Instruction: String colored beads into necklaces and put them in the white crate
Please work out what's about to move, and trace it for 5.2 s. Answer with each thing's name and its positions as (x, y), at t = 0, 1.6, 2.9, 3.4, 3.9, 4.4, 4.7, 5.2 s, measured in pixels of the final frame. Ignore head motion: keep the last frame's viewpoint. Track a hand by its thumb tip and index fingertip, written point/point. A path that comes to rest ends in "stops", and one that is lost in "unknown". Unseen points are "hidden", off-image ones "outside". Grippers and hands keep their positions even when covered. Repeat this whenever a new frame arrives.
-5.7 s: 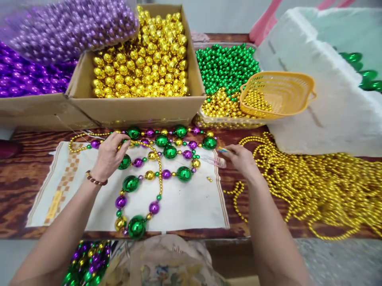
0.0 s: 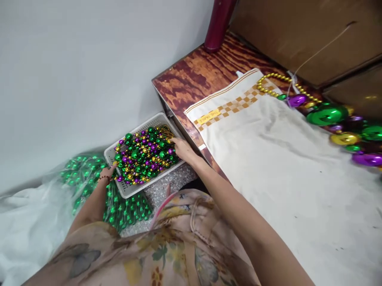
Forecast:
white plastic crate: (145, 155) (145, 151) (143, 156) (224, 200) stops
thin white string: hidden hidden hidden hidden (323, 68) outside outside outside
left hand: (115, 164)/(113, 164) (151, 160)/(146, 151) (150, 157)/(147, 158) (314, 181)/(320, 178) (299, 91)/(307, 89) outside outside outside
right hand: (176, 148)/(166, 141) (193, 173)/(190, 172) (201, 184)/(195, 181) (334, 256)/(311, 246) (375, 282)/(346, 268) outside/(367, 279) outside outside

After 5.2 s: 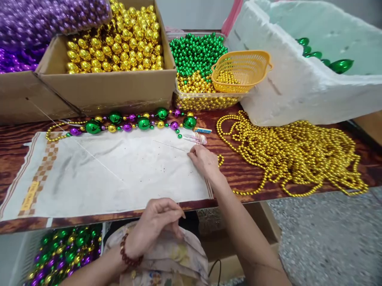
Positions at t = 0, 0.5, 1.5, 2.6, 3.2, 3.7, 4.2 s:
long gold bead strand: (292, 155) (292, 155) (285, 152) (282, 154) (277, 153) (279, 152) (277, 157)
thin white string: (107, 168) (154, 170) (166, 166) (172, 162) (171, 162) (176, 161) (164, 164)
small gold clasp: (190, 153) (198, 159) hidden hidden (172, 162) hidden hidden
left hand: (184, 211)/(183, 217) (169, 167)/(171, 169) (169, 168)/(170, 171) (176, 166)/(178, 166) (172, 164)/(173, 167) (173, 163)/(173, 169) (164, 159)/(164, 164)
right hand: (191, 152)/(191, 154) (194, 160)/(194, 164) (178, 170)/(175, 171) (178, 171)/(168, 161) (176, 163)/(171, 164) (184, 155)/(184, 159) (169, 168)/(166, 164)

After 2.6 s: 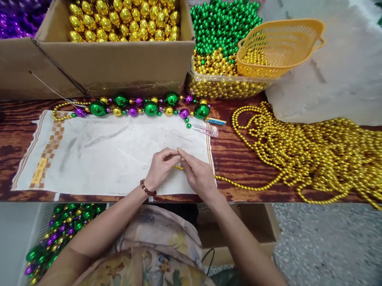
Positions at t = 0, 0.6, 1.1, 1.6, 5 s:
long gold bead strand: (313, 155) (308, 153) (309, 152) (309, 158) (304, 140)
thin white string: (178, 153) (177, 152) (183, 152) (169, 153) hidden
left hand: (183, 157)/(184, 157) (178, 154)/(179, 157) (179, 153)/(178, 160) (170, 148)/(169, 154) unknown
right hand: (183, 162)/(174, 150) (182, 154)/(177, 154) (193, 145)/(191, 150) (174, 158)/(172, 153) outside

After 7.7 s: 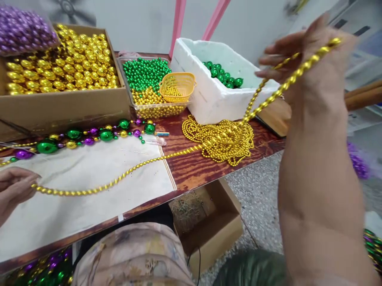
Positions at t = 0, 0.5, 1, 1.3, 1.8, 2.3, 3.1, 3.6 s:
long gold bead strand: (220, 139) (199, 142) (151, 148) (150, 153) (78, 224) (74, 230) (127, 173) (134, 169)

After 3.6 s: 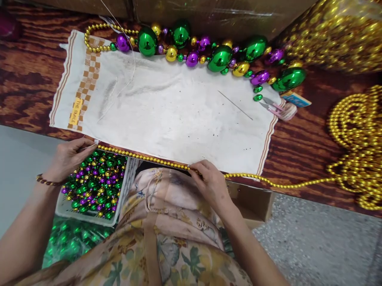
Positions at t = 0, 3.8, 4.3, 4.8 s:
short gold bead strand: hidden (95, 34) (137, 77) (60, 34)
thin white string: hidden (188, 122) (205, 129) (205, 112)
left hand: (96, 147)/(95, 147) (160, 118)/(153, 126) (198, 129)/(189, 137) (97, 102)/(97, 107)

